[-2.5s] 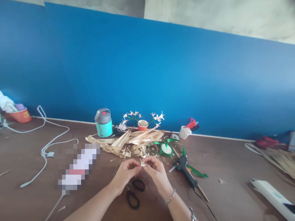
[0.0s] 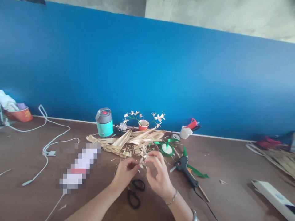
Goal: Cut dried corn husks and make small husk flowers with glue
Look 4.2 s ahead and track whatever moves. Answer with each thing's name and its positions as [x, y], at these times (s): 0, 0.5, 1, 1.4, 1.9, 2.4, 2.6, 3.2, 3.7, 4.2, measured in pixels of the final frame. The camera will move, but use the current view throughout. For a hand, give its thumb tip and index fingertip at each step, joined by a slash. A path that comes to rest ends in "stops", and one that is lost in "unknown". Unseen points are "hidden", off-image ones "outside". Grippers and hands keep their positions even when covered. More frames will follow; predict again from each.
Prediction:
right hand: [150, 169]/[145, 163] [147, 165]/[143, 166] [147, 165]/[144, 166] [148, 165]/[144, 167] [146, 167]/[143, 167] [144, 163]/[145, 170] [144, 164]/[145, 170] [145, 163]/[145, 170] [145, 166]/[146, 169] [145, 166]/[147, 171]

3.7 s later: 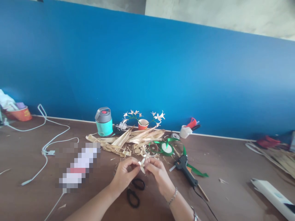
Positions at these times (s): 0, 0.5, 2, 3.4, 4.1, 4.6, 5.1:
left hand: [140, 167]/[140, 169] [142, 168]/[143, 171] [142, 169]/[141, 172] [144, 171]/[140, 174] [139, 164]/[138, 168] [143, 169]/[140, 172] [142, 168]/[141, 171]
right hand: [145, 165]/[146, 169] [145, 166]/[147, 170] [144, 167]/[147, 171] [149, 163]/[147, 159] [141, 172]/[137, 170] [143, 163]/[144, 168] [144, 163]/[147, 170]

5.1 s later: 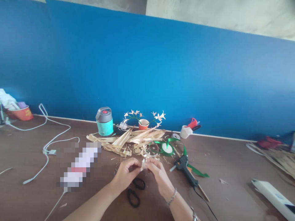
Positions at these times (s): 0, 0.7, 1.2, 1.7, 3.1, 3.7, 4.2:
left hand: [142, 168]/[142, 171] [146, 178]/[142, 176] [143, 170]/[142, 174] stops
right hand: [145, 163]/[147, 170] [144, 169]/[146, 169] [144, 165]/[147, 168] [145, 164]/[147, 167] [144, 167]/[146, 170] [146, 168]/[147, 171] [147, 166]/[148, 168]

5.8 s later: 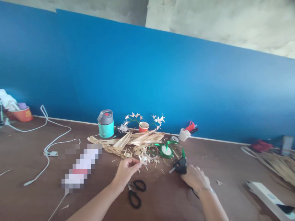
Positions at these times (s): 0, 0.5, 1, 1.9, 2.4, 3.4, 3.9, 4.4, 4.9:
black hot glue gun: [182, 167] [186, 162] [155, 170] [150, 174] stops
left hand: [141, 164]/[141, 166] [140, 163]/[139, 168] [137, 163]/[136, 168] stops
right hand: [185, 174]/[186, 170] [187, 168]/[190, 167] [156, 174]/[154, 173] [154, 178]/[150, 178] [154, 179]/[152, 179] stops

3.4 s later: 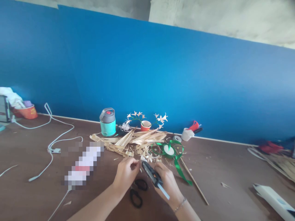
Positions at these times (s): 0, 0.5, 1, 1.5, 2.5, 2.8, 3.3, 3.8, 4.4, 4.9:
small corn husk flower: [143, 160] [143, 160] [143, 160] [143, 160] [140, 156] [141, 156] [139, 153] [138, 154] stops
black hot glue gun: [152, 174] [152, 174] [152, 174] [152, 174] [171, 175] [188, 173] [186, 170] [191, 173] stops
left hand: [139, 161]/[137, 168] [139, 161]/[138, 168] [139, 162]/[137, 169] [138, 162]/[138, 169] [136, 160]/[136, 164] [137, 159]/[136, 163] [136, 157]/[135, 160] [136, 156]/[135, 160] [138, 160]/[137, 164] [138, 160]/[137, 164]
right hand: [157, 179]/[155, 180] [157, 179]/[155, 180] [157, 178]/[154, 179] [156, 179]/[155, 180] [178, 180]/[175, 178] [192, 182]/[192, 179] [182, 170]/[179, 166] [143, 165]/[141, 165] [146, 157]/[146, 159] [148, 158]/[146, 158]

